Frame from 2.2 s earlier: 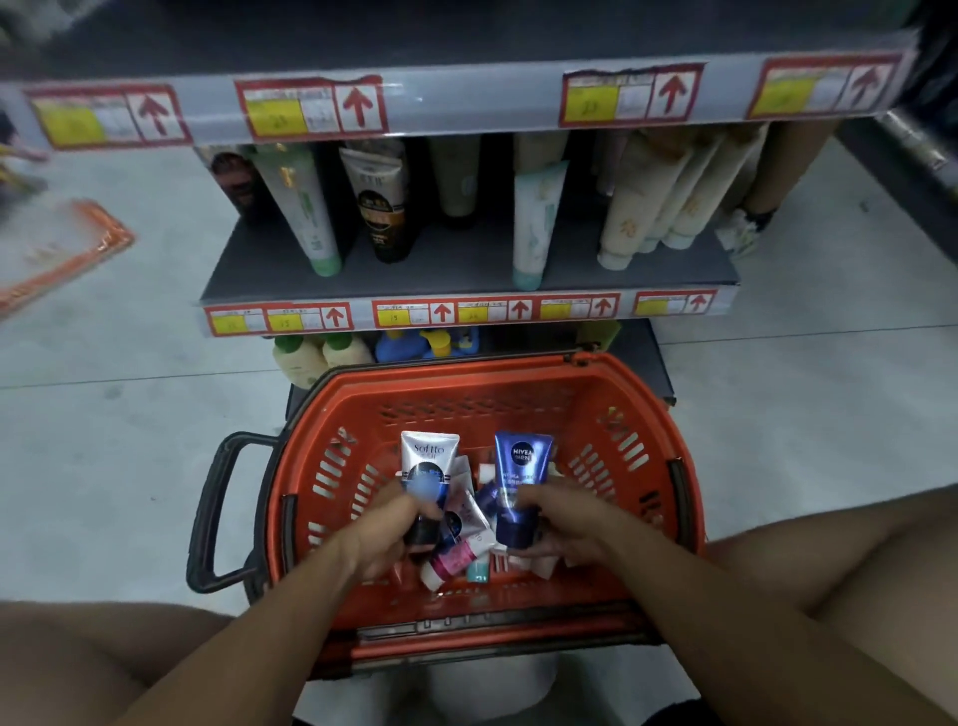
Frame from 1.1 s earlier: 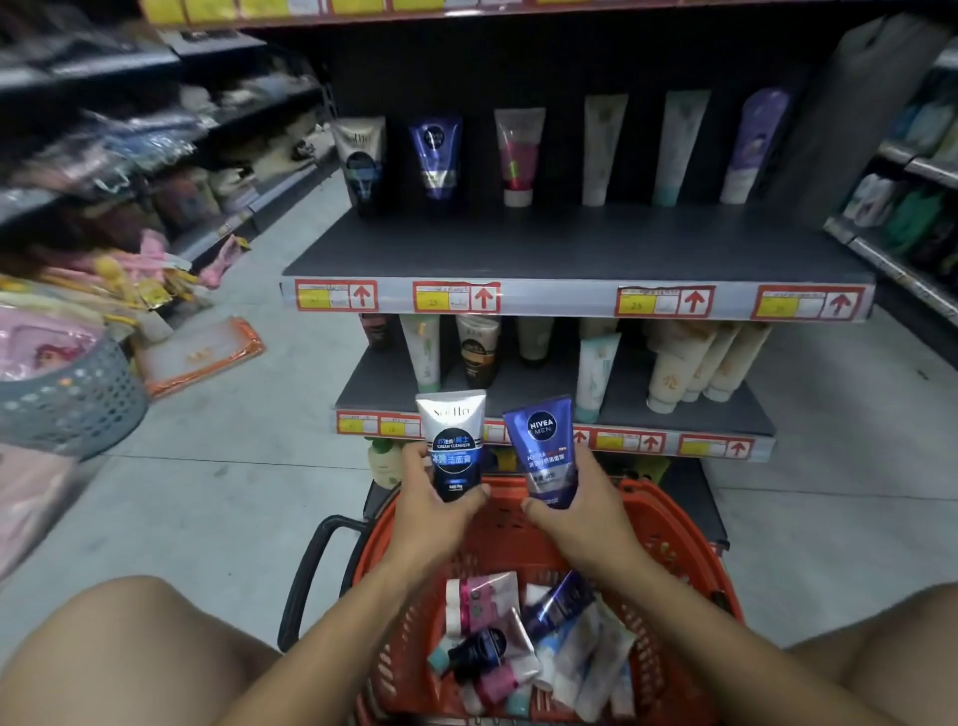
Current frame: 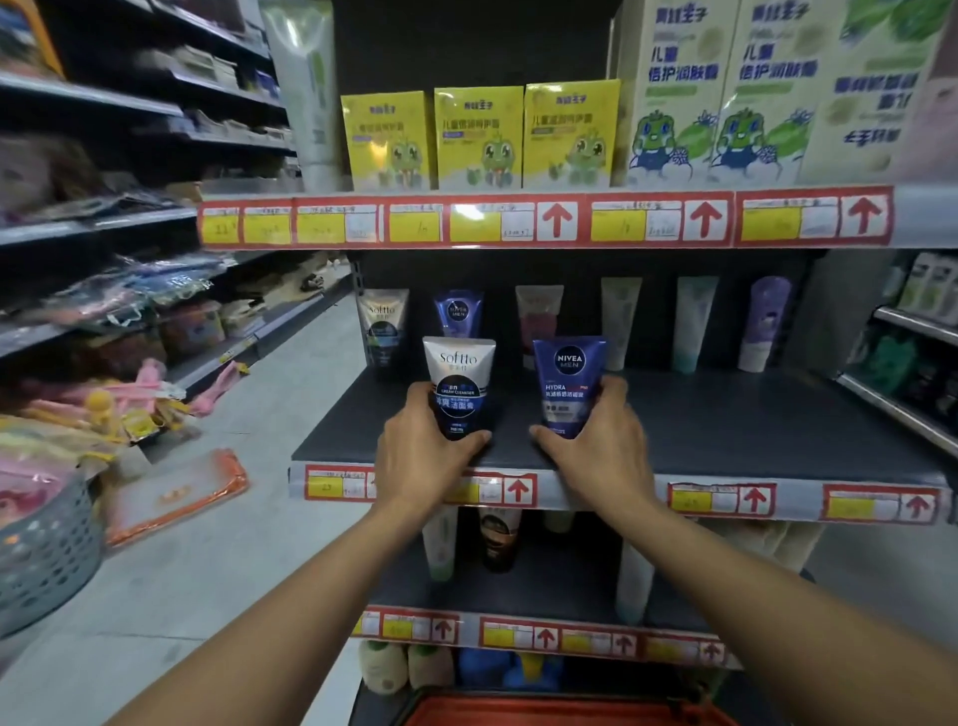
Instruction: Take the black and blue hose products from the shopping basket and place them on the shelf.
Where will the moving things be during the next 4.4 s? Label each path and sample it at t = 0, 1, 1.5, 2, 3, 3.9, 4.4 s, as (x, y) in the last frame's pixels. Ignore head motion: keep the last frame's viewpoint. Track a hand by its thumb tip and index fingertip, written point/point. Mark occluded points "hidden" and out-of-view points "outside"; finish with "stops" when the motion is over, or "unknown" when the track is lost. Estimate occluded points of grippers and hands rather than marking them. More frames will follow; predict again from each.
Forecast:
black and silver Softto tube: (460, 385) (363, 331) (366, 342) (373, 340) stops
blue Nivea tube: (567, 385) (470, 341) (458, 343) stops
left hand: (490, 429)/(438, 388) (391, 368)/(349, 350) (393, 378)/(354, 359) (397, 378)/(358, 360) (395, 378)/(358, 356) (371, 413)/(363, 388) (445, 485)/(450, 458)
right hand: (531, 430)/(587, 390) (443, 383)/(468, 375) (432, 381)/(455, 371) (440, 384)/(470, 381) (441, 385)/(469, 383) (477, 407)/(488, 406) (578, 484)/(581, 494)

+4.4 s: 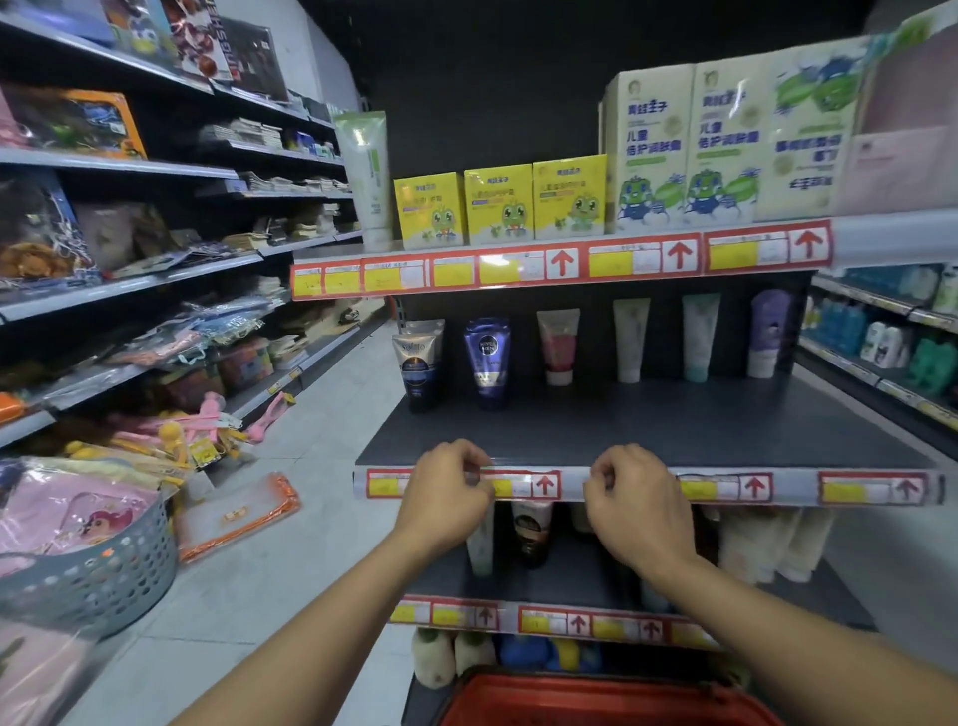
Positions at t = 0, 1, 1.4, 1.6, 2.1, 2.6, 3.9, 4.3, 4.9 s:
second black and silver Softto tube: hidden outside outside outside outside outside (578, 629) (556, 472) (533, 392)
second blue Nivea tube: hidden outside outside outside outside outside (692, 641) (673, 478) (642, 391)
left hand: (485, 483)/(488, 460) outside outside outside outside outside (597, 672)/(547, 610) (583, 508)/(527, 464) (557, 411)/(506, 393)
right hand: (597, 480)/(600, 487) outside outside outside outside outside (654, 665)/(694, 669) (630, 505)/(671, 504) (612, 418)/(659, 420)

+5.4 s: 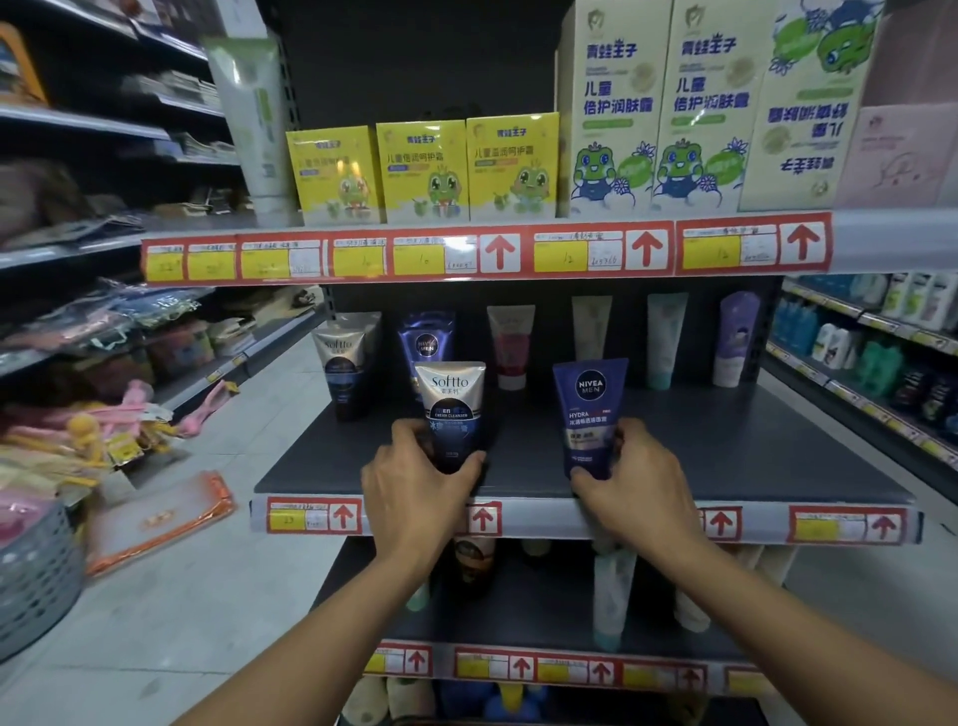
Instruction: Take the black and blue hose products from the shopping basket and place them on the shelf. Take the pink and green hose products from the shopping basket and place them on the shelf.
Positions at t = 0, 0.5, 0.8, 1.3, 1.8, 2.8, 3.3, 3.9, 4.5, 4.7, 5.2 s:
second black and silver Softto tube: (452, 412) (343, 400) (332, 381) (331, 381) stops
second blue Nivea tube: (590, 413) (457, 400) (422, 384) (415, 384) stops
left hand: (482, 449)/(429, 431) (375, 438)/(325, 420) (365, 428)/(320, 404) (353, 425)/(310, 405) (343, 422)/(305, 402) (344, 423)/(303, 403) (327, 424)/(299, 402) (412, 483)/(400, 448) (524, 631)/(522, 592) (533, 723)/(531, 686) outside
right hand: (573, 470)/(603, 443) (444, 453)/(480, 414) (398, 435)/(442, 406) (405, 436)/(424, 421) (403, 435)/(422, 410) (406, 435)/(425, 422) (441, 428)/(447, 431) (500, 467)/(487, 448) (597, 646)/(579, 642) outside outside

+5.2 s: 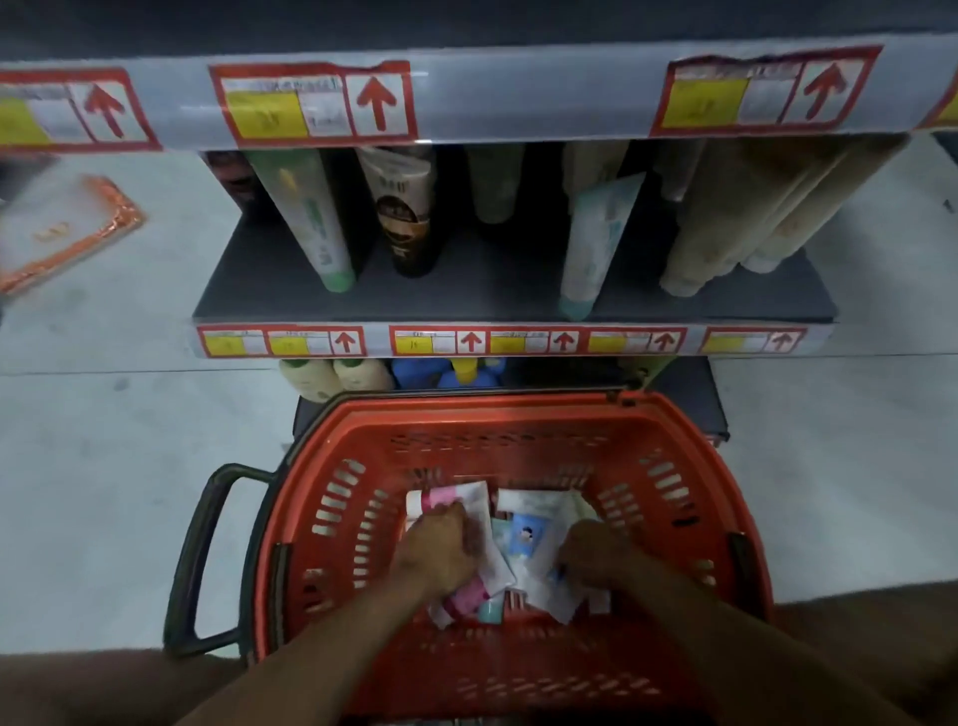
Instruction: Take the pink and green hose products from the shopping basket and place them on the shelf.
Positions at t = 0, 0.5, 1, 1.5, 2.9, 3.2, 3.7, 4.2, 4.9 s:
pink Softto tube with blue dot: (470, 594) (484, 579) (494, 579) (475, 521) outside outside outside outside outside
pale green tube: (576, 546) (566, 527) (565, 521) (556, 514) outside outside outside outside outside
left hand: (475, 543)/(468, 536) (463, 590)/(465, 554) (487, 614)/(477, 551) (494, 553)/(465, 538) (644, 92)/(495, 32) outside outside outside outside
right hand: (563, 553)/(574, 564) (539, 561)/(553, 526) (538, 558)/(538, 545) (560, 559)/(582, 503) (654, 165)/(766, 70) outside outside outside outside

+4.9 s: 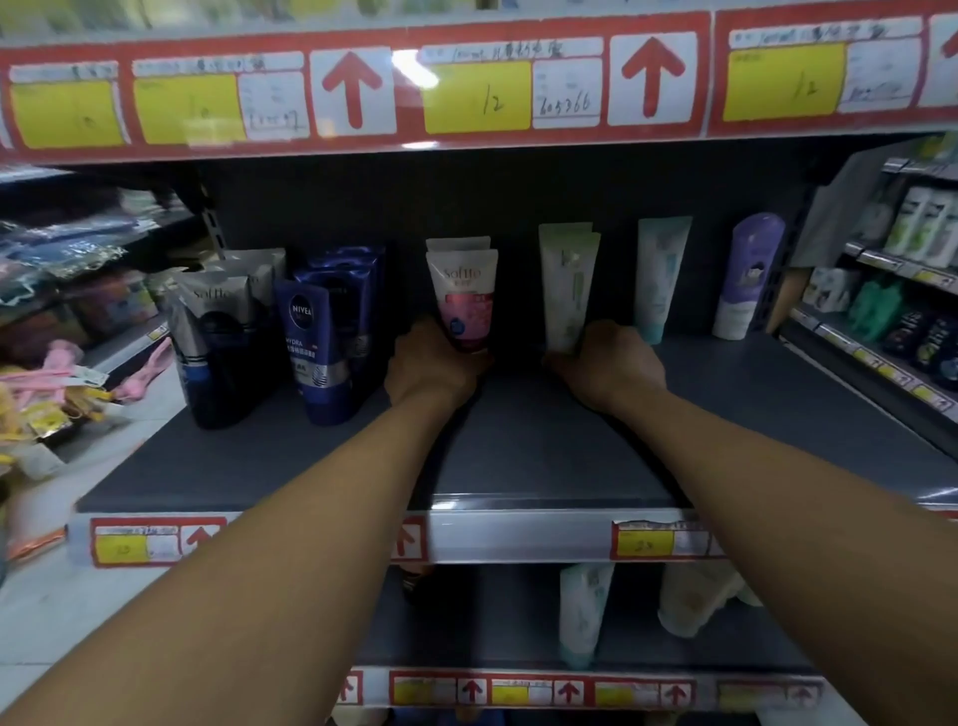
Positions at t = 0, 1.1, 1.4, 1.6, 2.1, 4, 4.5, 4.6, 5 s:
left hand: (496, 350)/(450, 331) (486, 341)/(448, 335) (486, 343)/(448, 337) (481, 343)/(436, 335) (506, 404)/(462, 348) outside outside outside outside
right hand: (544, 354)/(581, 355) (544, 351)/(577, 359) (546, 354)/(579, 363) (546, 356)/(578, 365) (549, 413)/(565, 391) unknown

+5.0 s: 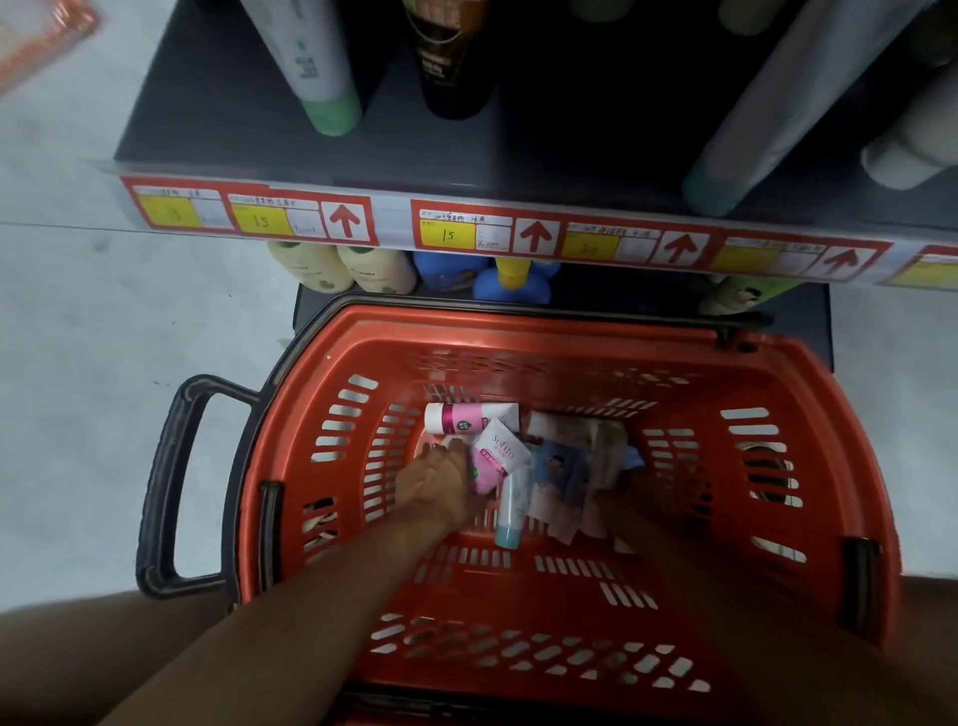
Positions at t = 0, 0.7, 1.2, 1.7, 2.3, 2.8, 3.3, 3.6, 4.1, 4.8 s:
pink Softto tube with green dot: (493, 457) (497, 435) (507, 372) hidden hidden hidden hidden hidden hidden hidden
second pale green tube: (605, 472) (618, 466) (673, 436) hidden hidden hidden hidden hidden hidden hidden
left hand: (486, 490)/(464, 443) (522, 479)/(463, 444) (565, 443)/(477, 402) unknown
right hand: (592, 493)/(608, 490) (609, 515)/(591, 489) (638, 511)/(671, 423) unknown

